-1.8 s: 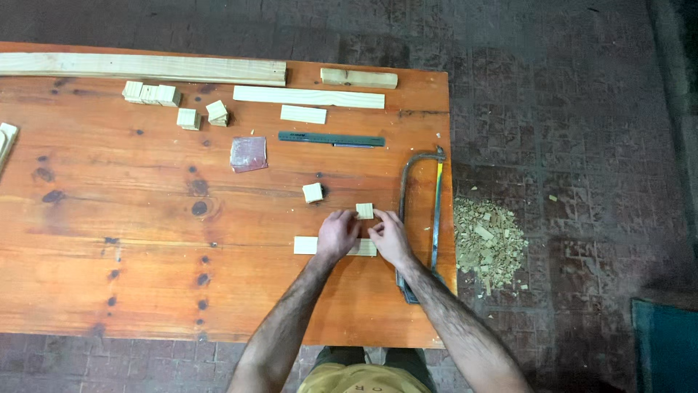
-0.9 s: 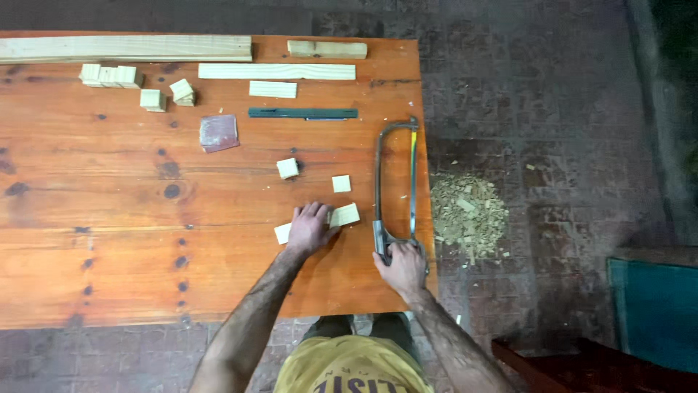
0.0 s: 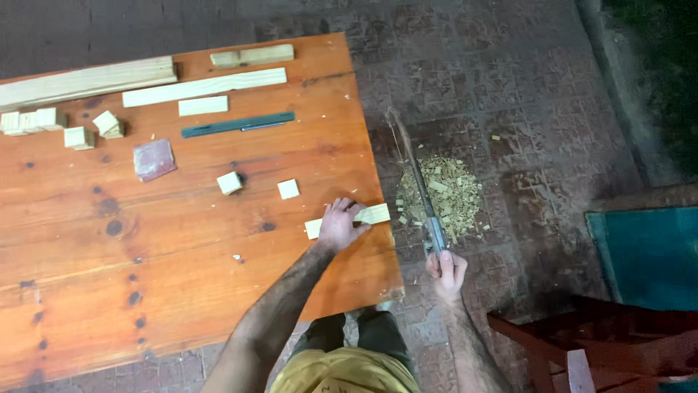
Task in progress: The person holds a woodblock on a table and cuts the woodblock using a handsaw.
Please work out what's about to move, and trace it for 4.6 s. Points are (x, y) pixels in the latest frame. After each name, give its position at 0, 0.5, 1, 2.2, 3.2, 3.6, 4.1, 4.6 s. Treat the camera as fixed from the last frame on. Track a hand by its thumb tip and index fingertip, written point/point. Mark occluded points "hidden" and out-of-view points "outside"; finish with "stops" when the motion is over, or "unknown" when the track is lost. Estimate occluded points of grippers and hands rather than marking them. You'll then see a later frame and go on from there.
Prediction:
hacksaw: (420, 191) (435, 206) (435, 213) (422, 213) (405, 208) stops
flat wooden strip: (347, 222) (377, 218) (373, 222) stops
left hand: (367, 227)/(364, 209) (396, 225)/(392, 206) (387, 231)/(388, 212) (394, 229)/(391, 210) (396, 226)/(388, 211) (396, 228)/(389, 209) (395, 227)/(387, 210) (395, 225)/(391, 206)
right hand: (446, 248)/(433, 270) (468, 259)/(458, 281) (469, 267)/(458, 289) (444, 272)/(430, 290) (431, 268)/(418, 283) stops

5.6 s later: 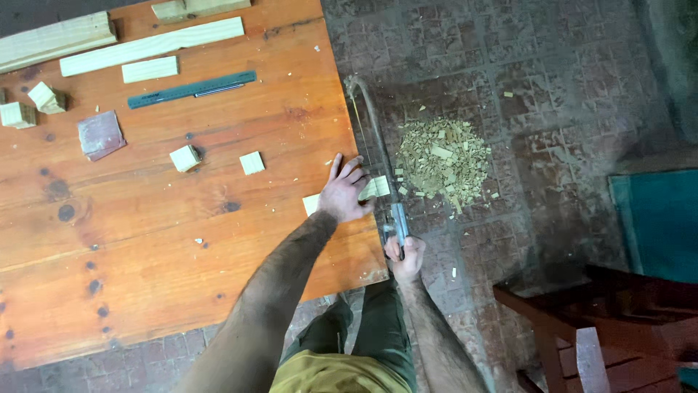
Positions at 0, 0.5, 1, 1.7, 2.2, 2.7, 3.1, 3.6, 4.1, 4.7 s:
hacksaw: (380, 170) (382, 171) (384, 183) (380, 161) (379, 161) (379, 169) (384, 174) (382, 161) (378, 156) (381, 155)
right hand: (409, 235)/(397, 255) (411, 235)/(397, 255) (412, 252)/(399, 272) (408, 228)/(394, 250) (409, 220)/(396, 244) (410, 225)/(396, 249) (415, 236)/(399, 258) (409, 220)/(396, 244) (407, 215)/(398, 236) (407, 218)/(394, 242)

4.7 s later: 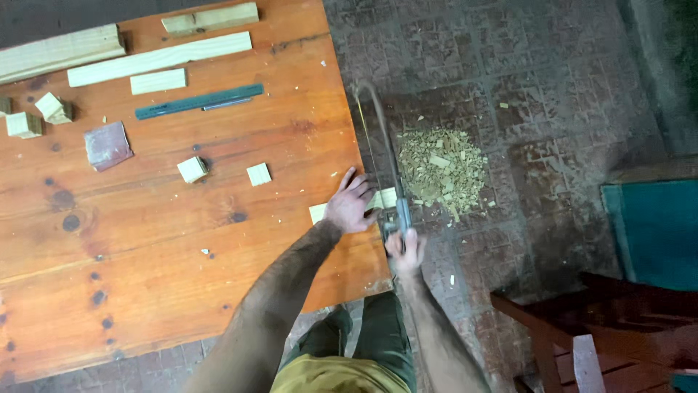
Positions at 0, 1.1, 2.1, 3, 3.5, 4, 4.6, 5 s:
hacksaw: (386, 169) (389, 193) (388, 171) (394, 182) (397, 194) (425, 216) (448, 217) (454, 213)
left hand: (381, 212)/(376, 191) (382, 208)/(377, 188) (382, 210)/(377, 190) (382, 213)/(379, 192) (385, 209)/(379, 187) (384, 208)/(379, 187) (363, 211)/(356, 198) (367, 210)/(364, 212)
right hand: (412, 232)/(398, 255) (419, 251)/(403, 273) (415, 231)/(403, 255) (418, 239)/(402, 264) (425, 255)/(410, 278) (452, 302)/(440, 317) (466, 290)/(456, 314) (470, 286)/(457, 307)

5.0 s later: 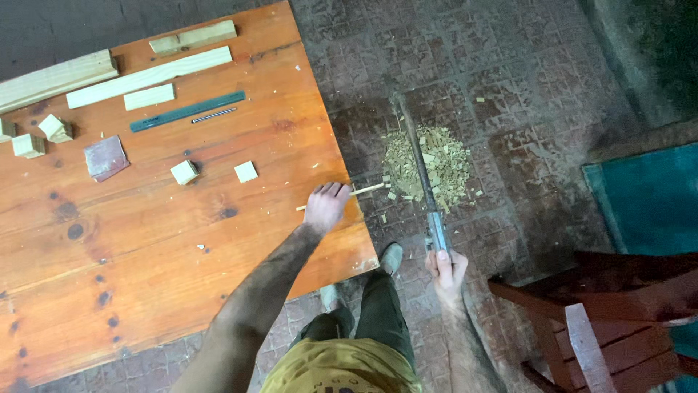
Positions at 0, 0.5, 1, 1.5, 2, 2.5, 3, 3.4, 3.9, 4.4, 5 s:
hacksaw: (423, 183) (419, 178) (405, 173) (375, 167) (367, 165) (368, 168) (361, 153) (362, 158) (363, 160) (370, 171) (372, 183)
left hand: (348, 194)/(345, 196) (350, 188)/(348, 178) (357, 199)/(352, 179) (362, 198)/(349, 185) (361, 200)/(353, 184) stops
right hand: (443, 247)/(435, 270) (441, 242)/(434, 264) (433, 236)/(421, 256) (408, 224)/(396, 246) (402, 222)/(390, 244) (402, 226)/(392, 248) (393, 203)/(384, 228) (393, 206)/(384, 230) (398, 210)/(388, 235) (401, 226)/(393, 251) (406, 232)/(394, 258)

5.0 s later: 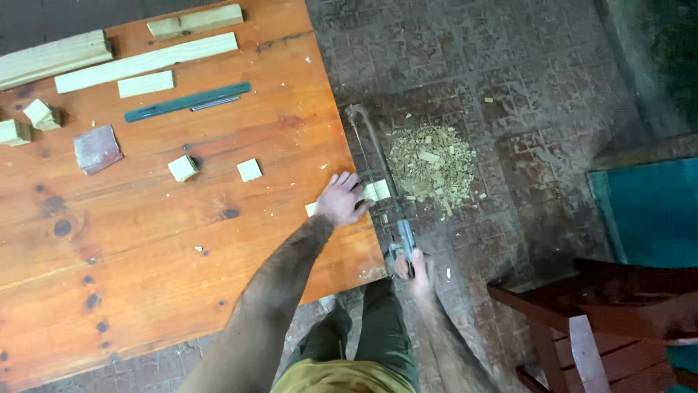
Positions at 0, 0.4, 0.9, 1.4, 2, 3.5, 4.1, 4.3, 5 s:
hacksaw: (384, 191) (382, 186) (383, 190) (387, 197) (375, 173) (386, 182) (384, 186) (372, 158) (384, 194)
right hand: (418, 246)/(404, 272) (412, 234)/(406, 264) (414, 241)/(407, 275) (416, 249)/(412, 283) (408, 228)/(401, 261) (411, 227)/(404, 258) (406, 228)/(400, 260) (395, 198)/(387, 226) (409, 234)/(403, 262)

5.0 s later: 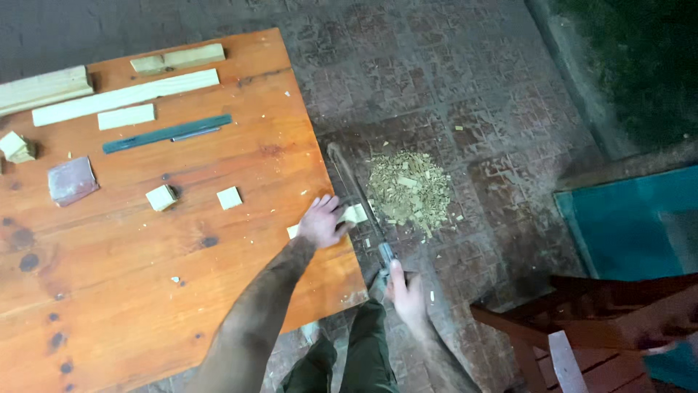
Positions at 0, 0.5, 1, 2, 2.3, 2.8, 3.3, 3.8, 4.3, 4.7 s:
hacksaw: (365, 216) (368, 213) (371, 220) (355, 180) (354, 179) (355, 175) (360, 194) (355, 192) (361, 204) (360, 201)
flat wooden strip: (327, 223) (329, 216) (330, 217) (329, 216) (330, 216) (329, 216) (330, 215) (322, 207) stops
left hand: (349, 223)/(343, 208) (350, 219)/(341, 207) (354, 217)/(340, 207) (354, 220)/(342, 205) (357, 219)/(342, 205) (355, 220)/(341, 209) (351, 218)/(343, 203) (345, 213)/(337, 199) stops
right hand: (390, 255)/(386, 283) (398, 257)/(397, 293) (402, 273)/(399, 302) (390, 227)/(383, 256) (387, 223)/(380, 253) (387, 214)/(380, 245) (398, 240)/(391, 271) (386, 246)/(377, 275) (389, 264)/(379, 293) (387, 259)/(376, 289)

